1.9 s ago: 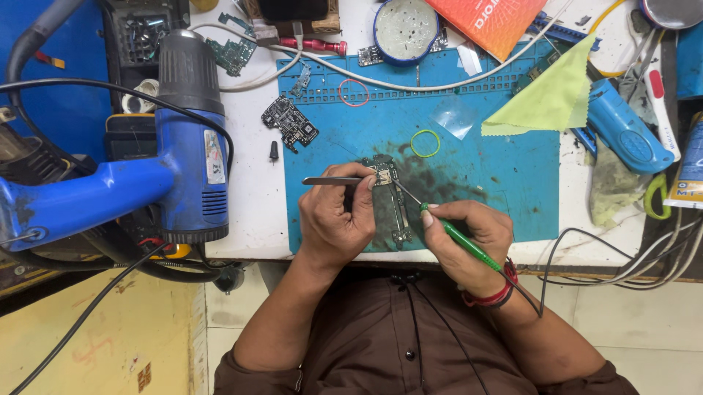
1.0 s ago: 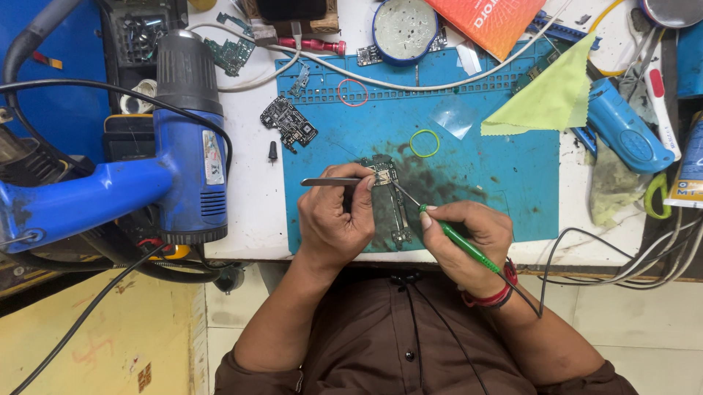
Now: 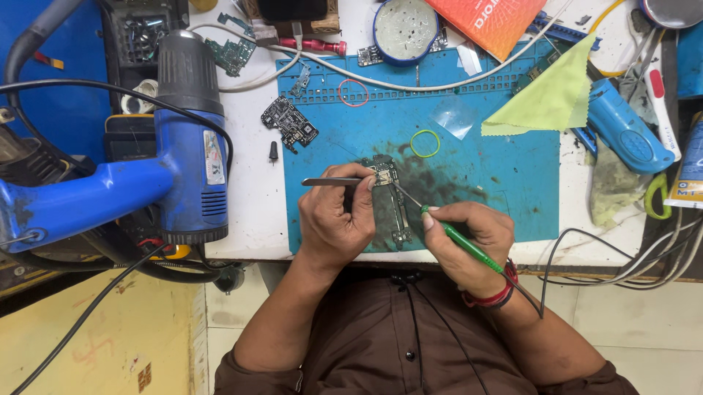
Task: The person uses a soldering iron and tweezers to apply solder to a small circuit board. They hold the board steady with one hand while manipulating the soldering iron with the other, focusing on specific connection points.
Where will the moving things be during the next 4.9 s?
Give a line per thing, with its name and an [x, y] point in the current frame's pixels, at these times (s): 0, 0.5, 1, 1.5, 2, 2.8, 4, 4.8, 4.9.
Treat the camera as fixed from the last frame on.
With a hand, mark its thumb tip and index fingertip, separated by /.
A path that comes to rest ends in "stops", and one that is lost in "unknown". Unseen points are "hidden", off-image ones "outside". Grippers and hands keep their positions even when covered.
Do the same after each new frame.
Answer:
green soldering iron: [454, 234] [455, 232] [455, 233] [453, 233] [462, 225] [408, 186] [462, 235] [451, 236] [451, 236]
metal tweezers: [337, 181] [337, 181] [337, 181] [336, 182] [335, 170] [298, 164] [342, 171] stops
long narrow circuit board: [392, 192] [392, 192] [392, 192] [391, 192] [391, 190] [377, 173] [392, 172] stops
left hand: [371, 175]/[367, 174] [371, 176]/[367, 174] [372, 176]/[368, 174] [372, 176]/[368, 174] [368, 168]/[365, 166] [324, 158]/[323, 148] [373, 170]/[371, 168] [375, 173]/[373, 172] [376, 173]/[374, 173]
right hand: [430, 215]/[436, 213] [431, 215]/[437, 212] [431, 215]/[437, 213] [431, 214]/[437, 212] [441, 207]/[449, 200] [391, 187]/[386, 153] [443, 221]/[449, 212] [429, 217]/[437, 215] [429, 217]/[437, 215]

